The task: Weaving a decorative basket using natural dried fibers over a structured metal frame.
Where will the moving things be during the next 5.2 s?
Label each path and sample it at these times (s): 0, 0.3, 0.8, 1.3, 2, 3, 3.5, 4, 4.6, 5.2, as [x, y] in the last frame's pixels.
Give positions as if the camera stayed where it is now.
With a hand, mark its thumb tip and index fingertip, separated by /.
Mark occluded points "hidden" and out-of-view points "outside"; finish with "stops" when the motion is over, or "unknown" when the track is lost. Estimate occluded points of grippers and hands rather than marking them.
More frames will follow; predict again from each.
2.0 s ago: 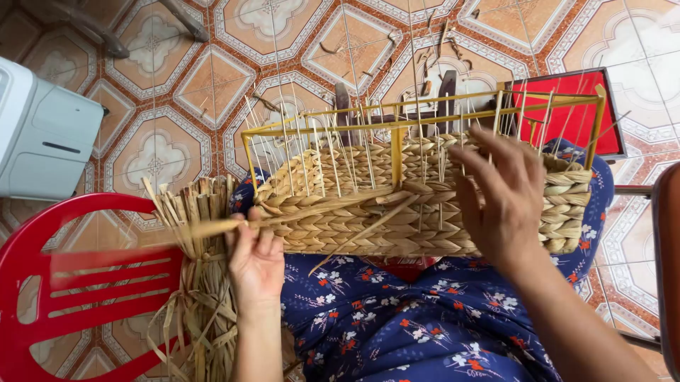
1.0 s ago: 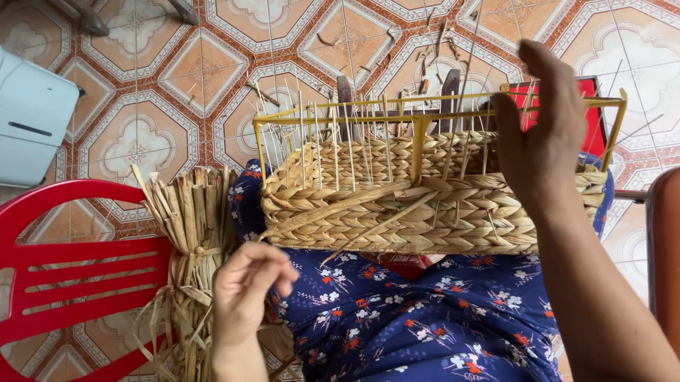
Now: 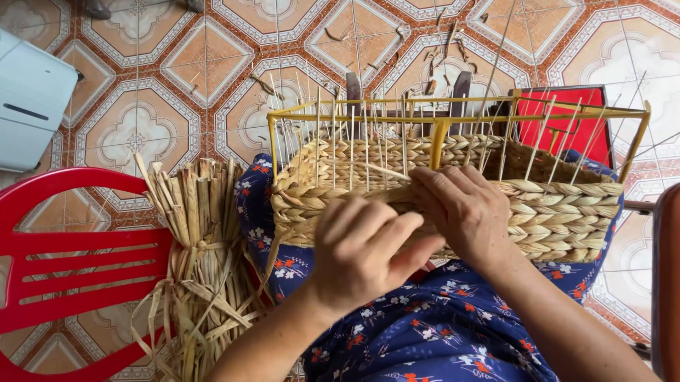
woven basket with yellow metal frame: [446, 193] [449, 194] [447, 193] [448, 194] [435, 203] [402, 196] [391, 191] [393, 196] [448, 217] [452, 207]
long dried fiber strand: [289, 229] [285, 233] [334, 227] [385, 220] [350, 256] [373, 263] [372, 262] [373, 261] [358, 266] [281, 244]
dried fiber strand from bundle: hidden hidden hidden hidden hidden [179, 204] [133, 266] [187, 294] [281, 260] [428, 206]
left hand: [434, 241]/[410, 221] [402, 181]/[412, 165] [417, 195]/[408, 199] [375, 191]/[367, 190] [290, 203]/[282, 182] [205, 232]/[204, 230] [137, 265]/[138, 262] [202, 283]/[196, 299] unknown
right hand: [417, 191]/[417, 168] [425, 182]/[428, 166] [433, 173]/[441, 167] [418, 187]/[421, 181] [424, 197]/[432, 201] [452, 199]/[441, 194] [448, 197]/[438, 196] [453, 198]/[442, 196] [439, 207]/[445, 211] [438, 226]/[443, 223]

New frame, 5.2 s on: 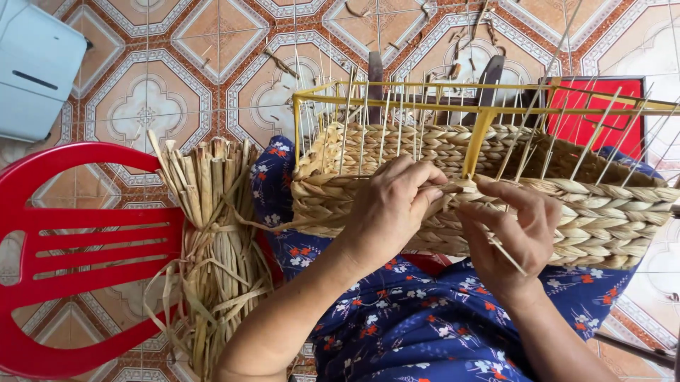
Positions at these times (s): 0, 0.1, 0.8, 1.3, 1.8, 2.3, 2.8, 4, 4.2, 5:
woven basket with yellow metal frame: [478, 189] [480, 188] [477, 190] [477, 189] [477, 191] [477, 190] [476, 191] [475, 180] [473, 178] [486, 174]
long dried fiber strand: [297, 223] [299, 216] [298, 235] [381, 207] [333, 90] [304, 163] [298, 217] [321, 199] [324, 197] [342, 187]
dried fiber strand from bundle: [452, 188] [453, 186] [425, 187] [290, 174] [403, 211] [383, 233] [409, 183] [353, 243] [345, 242] [375, 229]
left hand: [441, 194]/[437, 182] [442, 190]/[438, 182] [401, 213]/[418, 182] [394, 189]/[389, 171] [418, 164]/[427, 159] [389, 183]/[370, 153] [403, 228]/[392, 185] [507, 60]/[477, 62] [452, 173]/[450, 159] outside
right hand: [461, 209]/[467, 205] [459, 211]/[465, 206] [444, 172]/[459, 154] [414, 190]/[419, 170] [442, 175]/[446, 162] [422, 187]/[416, 161] [426, 175]/[433, 174] [412, 184]/[417, 173] [409, 195]/[418, 184] [420, 183]/[421, 161]

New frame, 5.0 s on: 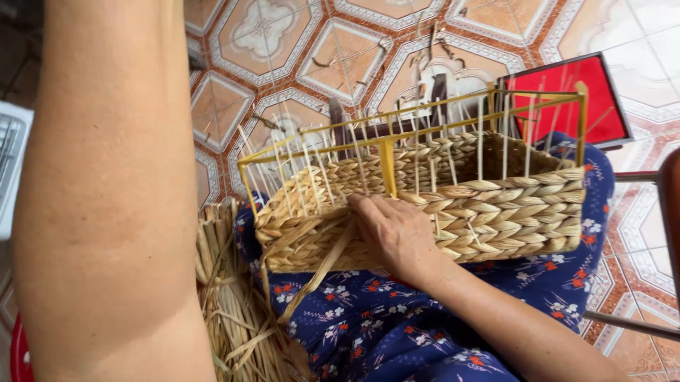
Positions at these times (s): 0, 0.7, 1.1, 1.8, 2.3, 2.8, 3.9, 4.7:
woven basket with yellow metal frame: [420, 197] [417, 199] [440, 201] [400, 220] [393, 227] [413, 222] [390, 229] [410, 226]
dried fiber strand from bundle: [324, 267] [339, 262] [294, 286] [213, 294] [228, 221] [246, 203] [137, 281] [150, 302]
left hand: [406, 0]/[399, 12] [539, 3]/[527, 1] [384, 162]/[370, 158] [332, 230]/[332, 211] [329, 246]/[320, 232] [348, 246]/[343, 237] [292, 248]/[285, 234] [309, 238]/[302, 220]
right hand: [362, 217]/[355, 197] [368, 221]/[354, 194] [359, 204]/[358, 191] [359, 208]/[363, 199] [349, 222]/[353, 211] [355, 216]/[356, 209] [324, 238]/[319, 218] [336, 218]/[335, 215]

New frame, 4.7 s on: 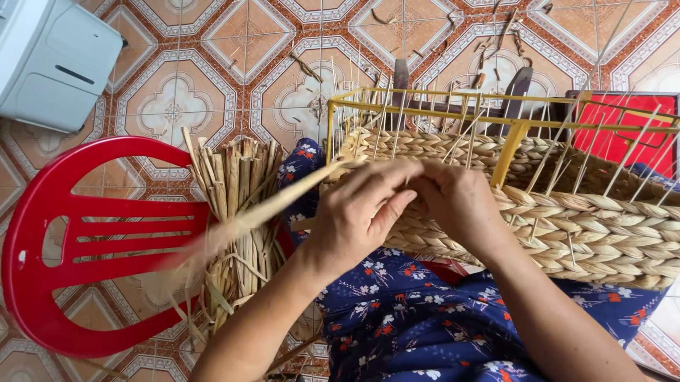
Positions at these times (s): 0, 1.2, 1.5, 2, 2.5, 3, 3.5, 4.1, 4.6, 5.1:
woven basket with yellow metal frame: [501, 204] [498, 186] [492, 187] [502, 184] [515, 181] [505, 182] stops
dried fiber strand from bundle: [260, 212] [397, 215] [397, 215] [397, 215] [296, 209] [289, 217] [367, 176] [371, 162] [352, 163] [375, 221]
left hand: [411, 189]/[406, 168] [321, 166]/[318, 160] [319, 189]/[318, 181] [327, 197]/[319, 186] [397, 198]/[390, 191] [391, 193]/[396, 184] [388, 188]/[402, 174] [415, 165]/[417, 155] [372, 176]/[352, 139] [370, 206]/[351, 181]
right hand: [415, 179]/[411, 177] [676, 197]/[641, 193] outside/[670, 148] unknown

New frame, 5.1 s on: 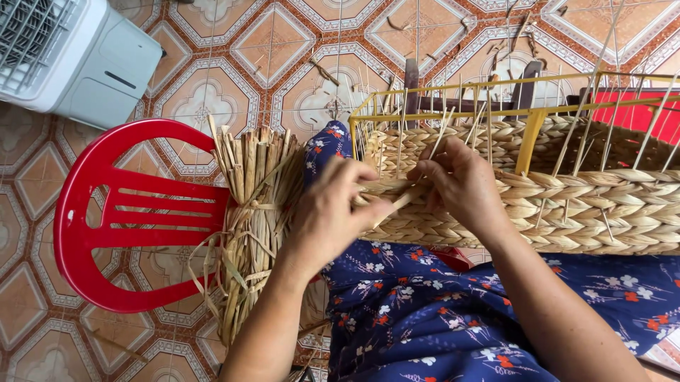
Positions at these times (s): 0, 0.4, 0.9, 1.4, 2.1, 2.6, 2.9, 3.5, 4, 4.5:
dried fiber strand from bundle: [388, 207] [382, 197] [350, 187] [406, 96] [305, 192] [306, 206] [346, 198] [432, 88] [473, 77] [312, 164]
left hand: [384, 199]/[366, 174] [372, 212]/[376, 185] [330, 193]/[330, 176] [395, 170]/[399, 149] [365, 190]/[357, 178] [370, 217]/[366, 185] [335, 211]/[335, 212] [375, 175]/[379, 169] [382, 178]/[384, 174] [364, 187]/[355, 171]
right hand: [425, 162]/[425, 159] [461, 151]/[447, 152] [400, 191]/[399, 168] [420, 169]/[415, 168] [402, 180]/[400, 177] [423, 161]/[416, 162] [388, 198]/[385, 173] [406, 170]/[404, 170] [402, 168]/[404, 163] [384, 179]/[387, 172]

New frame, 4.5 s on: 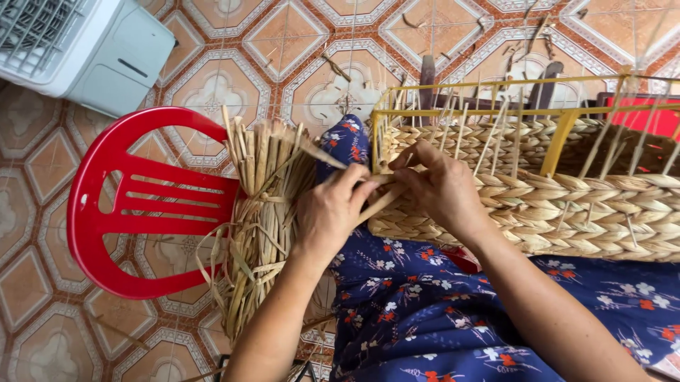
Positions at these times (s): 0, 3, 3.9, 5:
dried fiber strand from bundle: [324, 157] [333, 183] stops
long thin bamboo stick: hidden [574, 26] [585, 13] [447, 92]
left hand: [376, 182]/[367, 165] [574, 50]/[565, 40] [581, 45]/[571, 30] [446, 147]/[454, 138]
right hand: [396, 174]/[399, 167] outside [586, 162]/[611, 116] unknown

